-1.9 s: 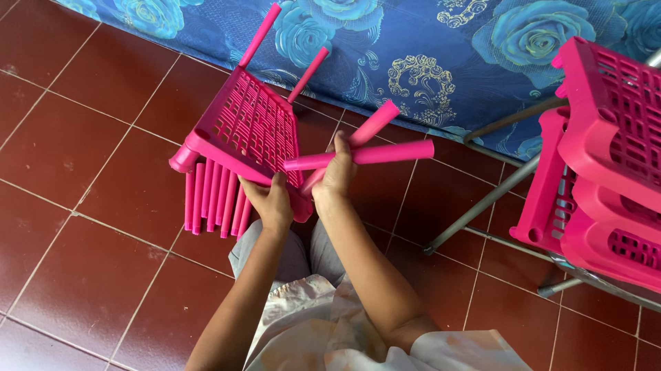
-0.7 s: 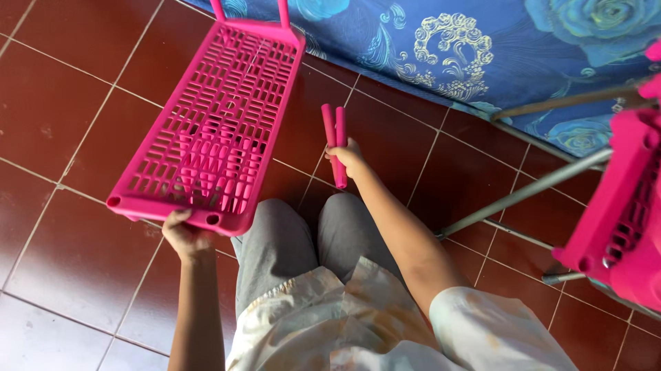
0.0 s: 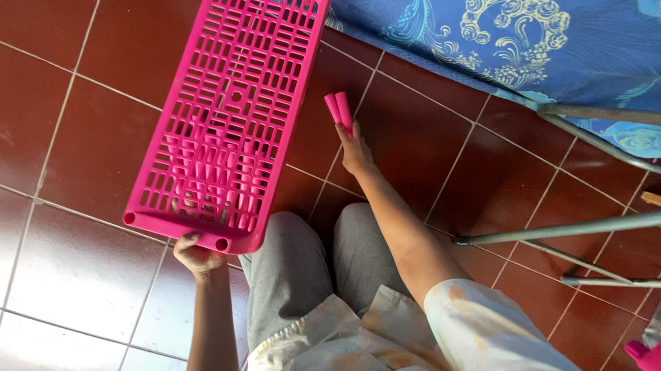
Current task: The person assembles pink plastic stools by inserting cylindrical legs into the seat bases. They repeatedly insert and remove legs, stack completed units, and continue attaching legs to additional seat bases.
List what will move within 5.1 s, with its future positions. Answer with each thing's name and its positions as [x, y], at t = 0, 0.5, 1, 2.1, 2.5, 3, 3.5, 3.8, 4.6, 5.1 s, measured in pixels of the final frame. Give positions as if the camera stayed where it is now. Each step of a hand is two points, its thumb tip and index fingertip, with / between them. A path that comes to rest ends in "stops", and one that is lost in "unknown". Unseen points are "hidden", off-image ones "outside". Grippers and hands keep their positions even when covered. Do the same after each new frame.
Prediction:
pink perforated plastic base: [236, 101] [235, 104] [241, 115] [251, 196] [224, 219] [163, 236] [151, 229] [153, 240] [131, 266] [120, 263]
pink plastic leg tube: [346, 117] [348, 119] [355, 121] [412, 233] stops
pink plastic leg tube: hidden hidden hidden outside outside [369, 73] [390, 79] [396, 90] [370, 156] [378, 170]
pink plastic leg tube: hidden hidden hidden outside [260, 2] [319, 81] [363, 123] [378, 127] [376, 184] [381, 195]
left hand: [197, 237]/[178, 198] [192, 243]/[182, 209] [187, 252]/[185, 211] [309, 198]/[314, 160] [277, 214]/[273, 174] [224, 233]/[236, 214] [207, 233]/[225, 216] [225, 236]/[232, 220] [272, 265]/[261, 253] [268, 274]/[257, 264]
right hand: [351, 154]/[338, 124] [351, 161]/[338, 130] [344, 104]/[325, 100] [309, 181]/[305, 164] [299, 185]/[286, 176] [366, 103]/[388, 81] [357, 151]/[359, 140] [365, 147]/[369, 155] [350, 165]/[348, 195] [356, 182]/[363, 214]

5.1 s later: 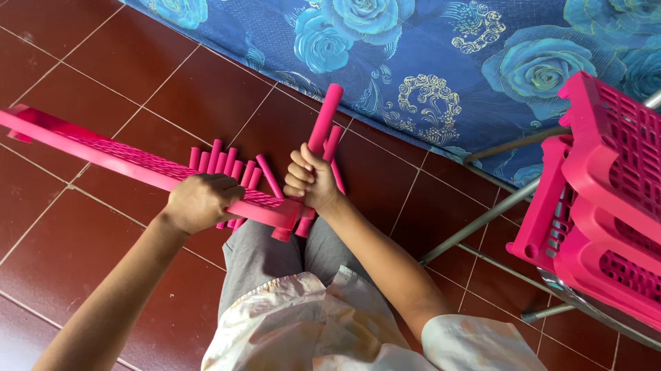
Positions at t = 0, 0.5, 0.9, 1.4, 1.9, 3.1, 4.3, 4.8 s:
pink perforated plastic base: [150, 165] [150, 165] [151, 166] [149, 163] [155, 168] [186, 189] [199, 192] [197, 190]
pink plastic leg tube: [319, 134] [311, 124] [313, 130] [335, 125] [335, 133] [342, 158] [343, 151] [343, 146]
pink plastic leg tube: [324, 160] [328, 155] [326, 157] [315, 181] [319, 163] [334, 166] [339, 160] [323, 157]
left hand: [241, 211]/[234, 198] [231, 213]/[225, 193] [233, 213]/[224, 191] [223, 213]/[215, 193] [225, 211]/[205, 195] [208, 209]/[180, 195] [201, 200]/[173, 189] [194, 195]/[174, 182]
right hand: [306, 140]/[311, 167] [295, 134]/[299, 161] [295, 132]/[295, 156] [312, 140]/[312, 136] [309, 162]/[328, 150] [332, 168]/[331, 164] [347, 162]/[342, 155] [315, 151]/[319, 154]

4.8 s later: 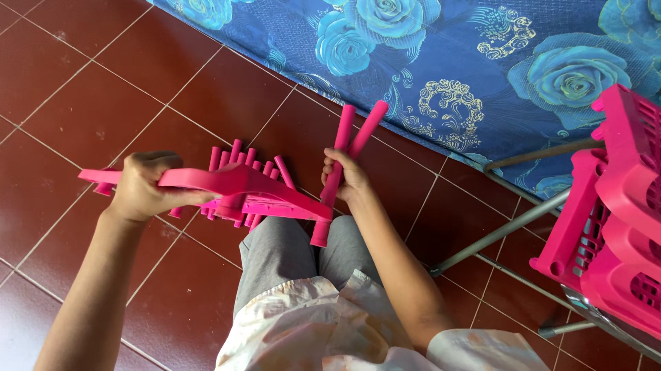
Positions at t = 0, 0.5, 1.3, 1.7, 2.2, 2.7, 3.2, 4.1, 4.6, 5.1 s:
pink perforated plastic base: [212, 189] [235, 189] [212, 201] [198, 195] [203, 202] [200, 201] [204, 200] [199, 204] [194, 198] [179, 189]
pink plastic leg tube: [357, 146] [357, 147] [336, 149] [333, 162] [330, 162] [335, 150] [322, 168] [320, 168] [323, 160] [307, 159]
pink plastic leg tube: [337, 157] [352, 155] [320, 162] [321, 160] [318, 160] [322, 156] [311, 155] [310, 153] [314, 143] [301, 144]
left hand: [209, 194]/[190, 180] [198, 182]/[191, 166] [193, 190]/[180, 173] [212, 200]/[187, 185] [215, 206]/[199, 189] [226, 210]/[199, 199] [193, 197]/[181, 180] [173, 183]/[160, 179] [167, 173]/[154, 153] [269, 182]/[241, 137]
right hand: [329, 151]/[333, 154] [362, 153]/[356, 146] [315, 162]/[315, 160] [318, 157]/[314, 159] [310, 166]/[315, 170] [312, 162]/[313, 161] [303, 176]/[294, 173] [305, 168]/[305, 168] [316, 162]/[309, 152] [297, 149]/[292, 146]

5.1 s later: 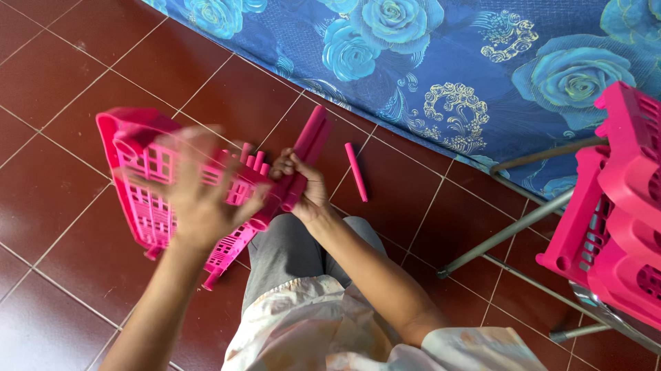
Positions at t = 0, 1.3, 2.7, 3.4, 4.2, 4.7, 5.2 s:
pink perforated plastic base: [181, 196] [195, 212] [189, 198] [182, 192] [197, 159] [198, 154] [196, 161]
pink plastic leg tube: [356, 172] [356, 172] [356, 172] [356, 172] [356, 172] [350, 197] [302, 195]
pink plastic leg tube: [306, 165] [263, 168] [264, 177] [317, 163] [322, 163] [345, 179] [305, 179]
pink plastic leg tube: [299, 149] [274, 195] [263, 197] [315, 171] [318, 169] [338, 187] hidden
left hand: [268, 188]/[238, 144] [258, 205]/[252, 185] [217, 170]/[179, 144] [202, 161]/[149, 145] [262, 142]/[225, 116] [273, 153]/[245, 127] [281, 162]/[256, 138]
right hand: [296, 155]/[291, 152] [283, 206]/[272, 200] [248, 201]/[237, 204] [303, 180]/[301, 162] [321, 180]/[330, 172] [336, 194]/[346, 189] [298, 207]/[303, 184]

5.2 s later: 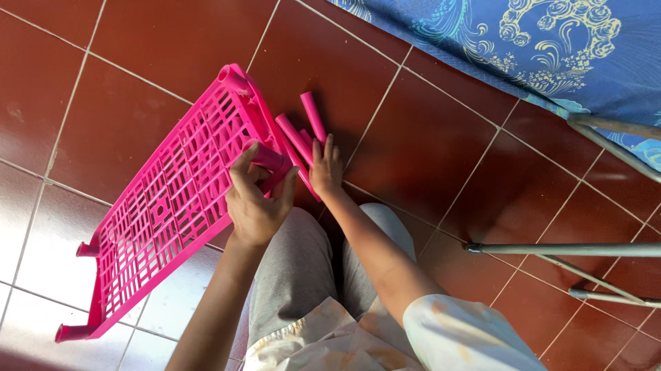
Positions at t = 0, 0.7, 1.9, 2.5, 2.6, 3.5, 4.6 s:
pink perforated plastic base: [165, 208] [156, 221] [402, 113] [379, 104] [368, 105] [315, 112] [308, 103]
pink plastic leg tube: [299, 147] [299, 147] [299, 147] [278, 169] [278, 173] [255, 190] [258, 193]
pink plastic leg tube: [318, 163] hidden [298, 158] [287, 157] [284, 159] [259, 183] [259, 184]
pink plastic leg tube: [316, 122] [303, 133] [318, 146] [311, 146] [301, 147] [252, 158] [253, 158]
pink plastic leg tube: [194, 175] [194, 175] [194, 175] [194, 175] [194, 175] [126, 174] [73, 187]
left hand: [295, 170]/[251, 146] [310, 183]/[275, 152] [313, 195]/[314, 176] [310, 173]/[321, 158] [306, 172]/[317, 159] [282, 194]/[272, 157] [258, 174]/[245, 149]
right hand: [312, 165]/[316, 137] [285, 165]/[323, 118] [454, 181]/[467, 170] [449, 181]/[455, 166] [446, 179]/[449, 161] [418, 148]/[417, 139] [407, 139]/[413, 140]

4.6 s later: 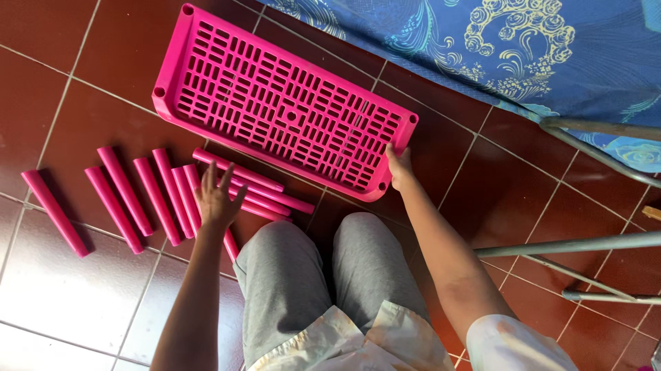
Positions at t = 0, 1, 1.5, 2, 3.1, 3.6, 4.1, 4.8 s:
pink plastic leg tube: [55, 213] [55, 213] [55, 213] [65, 209] [122, 133] [283, 110] [285, 20] [262, 21]
left hand: [245, 187]/[230, 163] [271, 187]/[257, 165] [153, 213]/[127, 209] [93, 227]/[62, 240] [178, 187]/[177, 177] [234, 151]/[225, 134] [202, 122]/[169, 98] [200, 122]/[184, 98]
right hand: [388, 143]/[395, 145] [380, 151]/[409, 148] [307, 184]/[314, 153] [262, 184]/[254, 157] [253, 182]/[255, 156] [239, 143]/[235, 133] [239, 39]/[243, 29] [227, 47]/[229, 36]

